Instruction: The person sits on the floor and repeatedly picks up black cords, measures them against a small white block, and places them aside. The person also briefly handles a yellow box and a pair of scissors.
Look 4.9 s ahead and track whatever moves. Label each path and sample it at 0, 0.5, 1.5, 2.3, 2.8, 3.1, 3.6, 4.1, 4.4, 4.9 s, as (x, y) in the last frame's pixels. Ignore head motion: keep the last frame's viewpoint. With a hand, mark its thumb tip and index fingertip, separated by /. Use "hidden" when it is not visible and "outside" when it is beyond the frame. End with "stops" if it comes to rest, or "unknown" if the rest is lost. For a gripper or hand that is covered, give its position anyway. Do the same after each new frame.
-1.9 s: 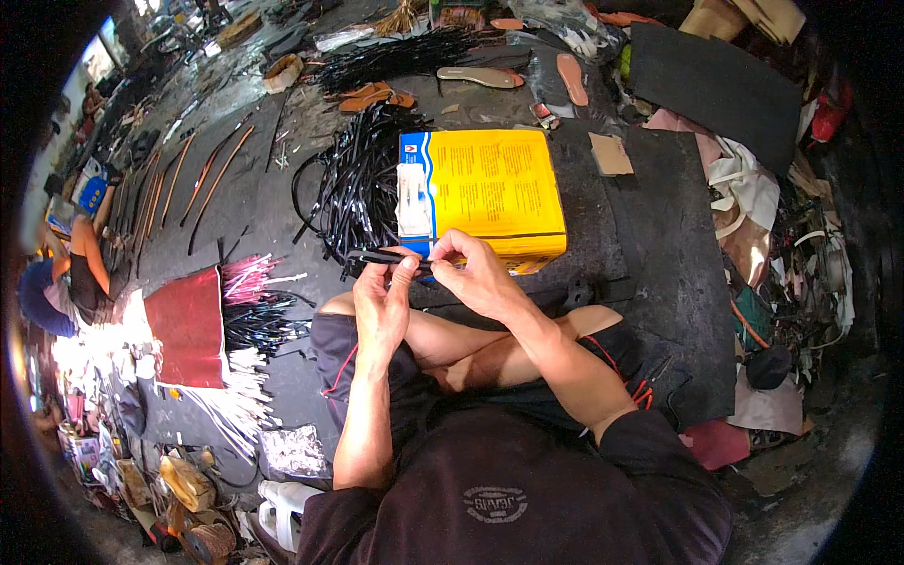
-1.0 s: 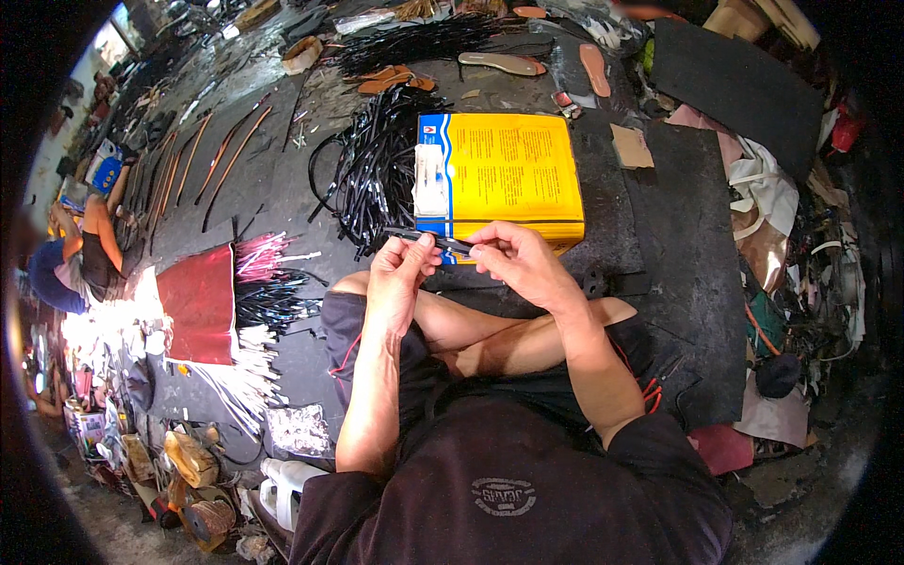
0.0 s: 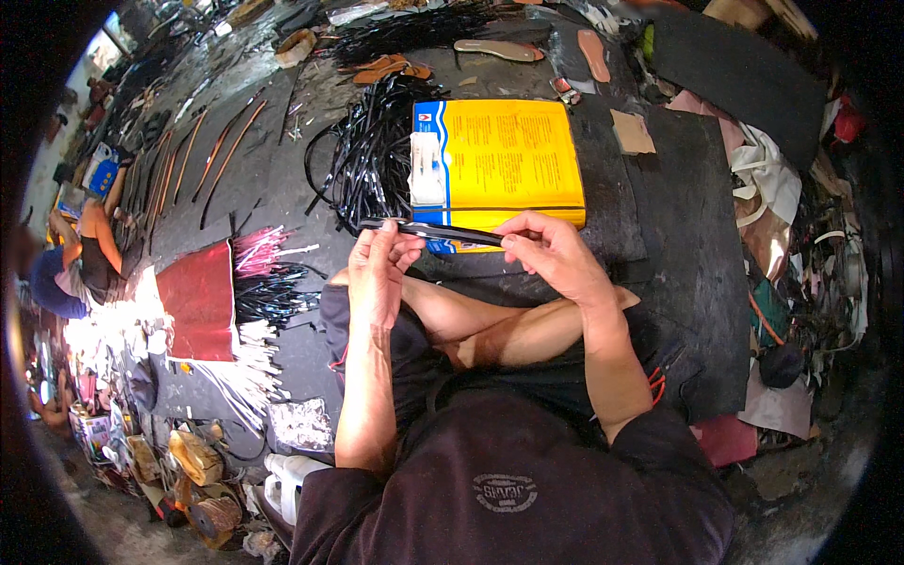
black strap: (463, 234) (476, 245) (462, 241) (441, 239) (399, 239) (400, 243) (451, 250) (447, 249) (449, 252) (443, 228)
left hand: (385, 226)/(399, 229) (418, 232)/(413, 218) (467, 249)/(455, 260) (413, 219)/(416, 238) (286, 212)/(302, 212) (282, 221)/(299, 211) (420, 239)/(428, 227) (419, 237)/(424, 226) (454, 254)/(452, 249) (402, 213)/(406, 215)
right hand: (504, 243)/(496, 238) (523, 250)/(523, 227) (472, 260)/(480, 253) (467, 260)/(475, 257) (478, 266)/(482, 261) (491, 260)/(488, 261) (477, 252)/(474, 252) (464, 262)/(470, 243) (467, 256)/(471, 250) (466, 236)/(469, 227)

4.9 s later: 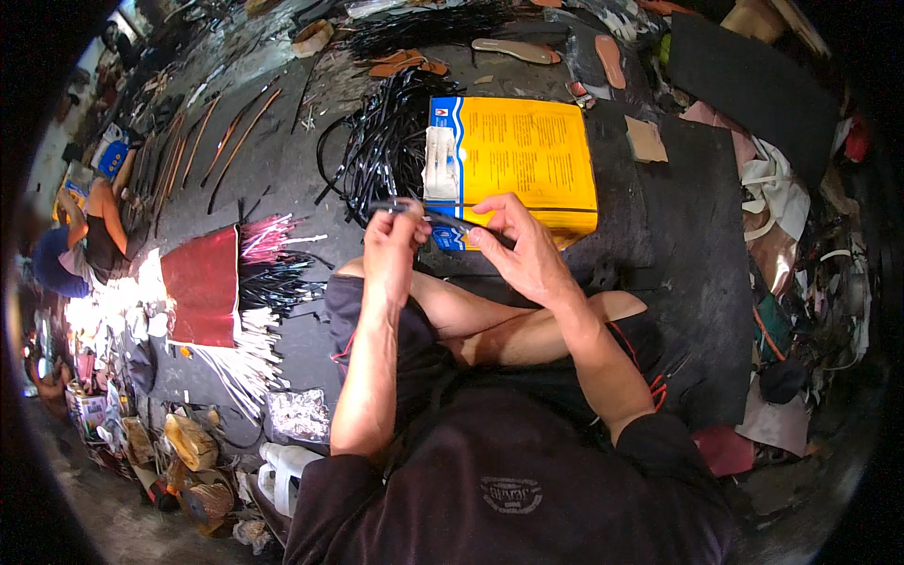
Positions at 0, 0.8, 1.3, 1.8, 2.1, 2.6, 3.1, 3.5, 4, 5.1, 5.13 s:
black strap: (455, 223) (423, 173) (432, 169) (444, 205) (464, 219) (445, 218) (446, 246) (436, 240) (450, 245) (522, 266) (538, 266)
left hand: (415, 206)/(418, 208) (420, 173)/(417, 185) (425, 172)/(421, 188) (395, 185)/(400, 186) (455, 217)/(447, 222) (456, 228)/(454, 243) (435, 230)/(436, 250) (403, 230)/(425, 224) (431, 245)/(435, 226) (451, 197)/(459, 187) (464, 200)/(472, 191)
right hand: (478, 232)/(481, 224) (446, 166)/(439, 162) (453, 163)/(450, 162) (464, 225)/(456, 200) (480, 226)/(481, 226) (474, 226)/(477, 231) (457, 234)/(454, 247) (459, 251)/(460, 236) (464, 263)/(471, 242) (584, 320)/(575, 319) (606, 321)/(597, 318)

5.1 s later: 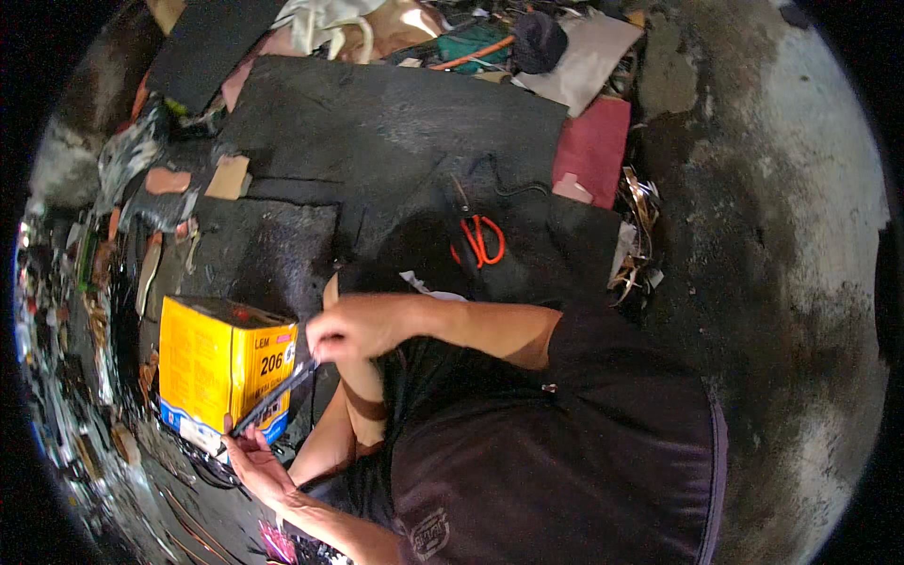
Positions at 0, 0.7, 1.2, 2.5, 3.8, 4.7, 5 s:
yellow and blue tin box: (225, 370) (225, 370) (225, 370) (133, 276) (136, 302) stops
black strap: (274, 395) (306, 406) (302, 426) hidden hidden hidden hidden
left hand: (225, 437)/(225, 417) (299, 433)/(298, 422) (285, 455)/(279, 444) (125, 344)/(125, 336) (277, 484)/(268, 486) (261, 496)/(253, 494) (263, 508)/(252, 505)
right hand: (321, 354)/(325, 352) (484, 196)/(492, 184) (383, 255)/(383, 247) (159, 225)/(157, 215) (318, 248)/(323, 244) (393, 241)/(389, 237) (413, 217)/(404, 218)

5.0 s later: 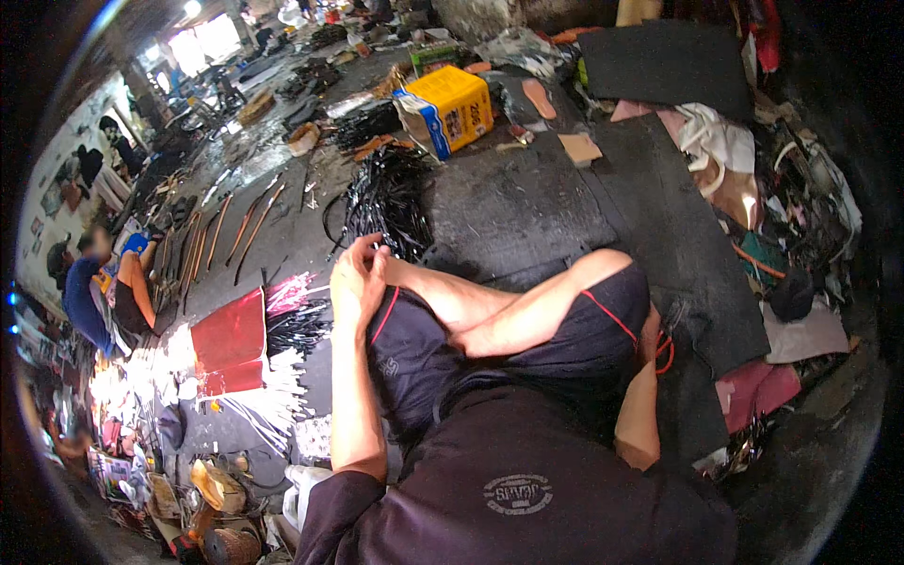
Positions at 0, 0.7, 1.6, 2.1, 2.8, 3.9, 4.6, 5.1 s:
left hand: (384, 250)/(377, 241) (275, 290)/(282, 279) (326, 239)/(326, 238) (422, 157)/(424, 150) (433, 212)/(434, 210) (610, 61)/(632, 94) (353, 200)/(343, 194) (382, 172)/(341, 161)
right hand: (642, 298)/(633, 295) (647, 334)/(660, 329) (653, 350)/(667, 335) (670, 361)/(684, 352) (664, 370)/(681, 357) (605, 289)/(609, 293) (464, 373)/(465, 368) (467, 380)/(471, 374)

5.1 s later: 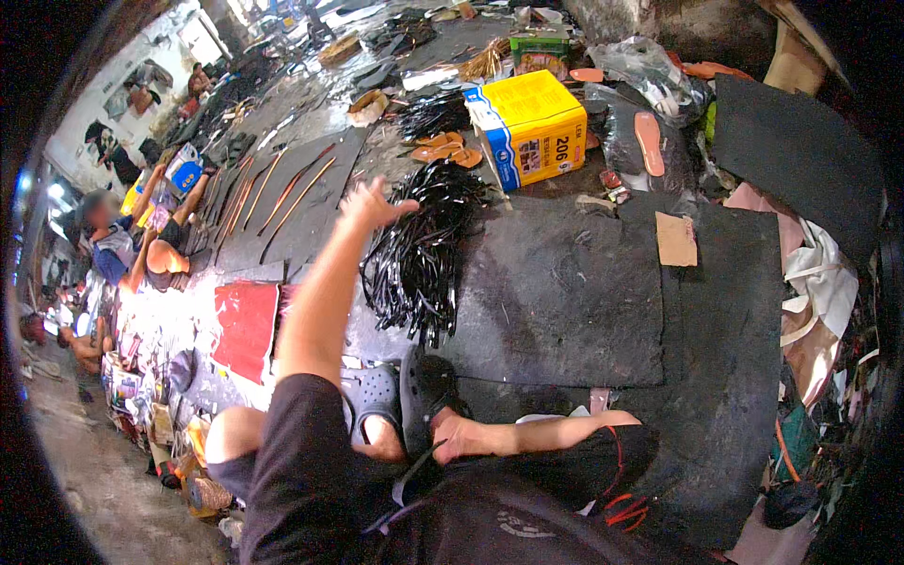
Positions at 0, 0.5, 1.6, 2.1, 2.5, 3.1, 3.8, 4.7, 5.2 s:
pile of glossy black straps: (421, 249) (411, 242) (391, 243) stops
left hand: (416, 210)/(376, 178) (455, 258)/(458, 236) (369, 188)/(363, 172) (326, 233)/(320, 226) (313, 238)/(306, 230) (314, 238)/(308, 232) (313, 240)/(307, 240) (322, 239)/(312, 237) (325, 231)/(313, 239)
right hand: (445, 451)/(451, 447) (452, 455)/(452, 454) (441, 471)/(447, 458) (448, 471)/(446, 458) (470, 455)/(462, 449) (453, 453)/(455, 448) stops

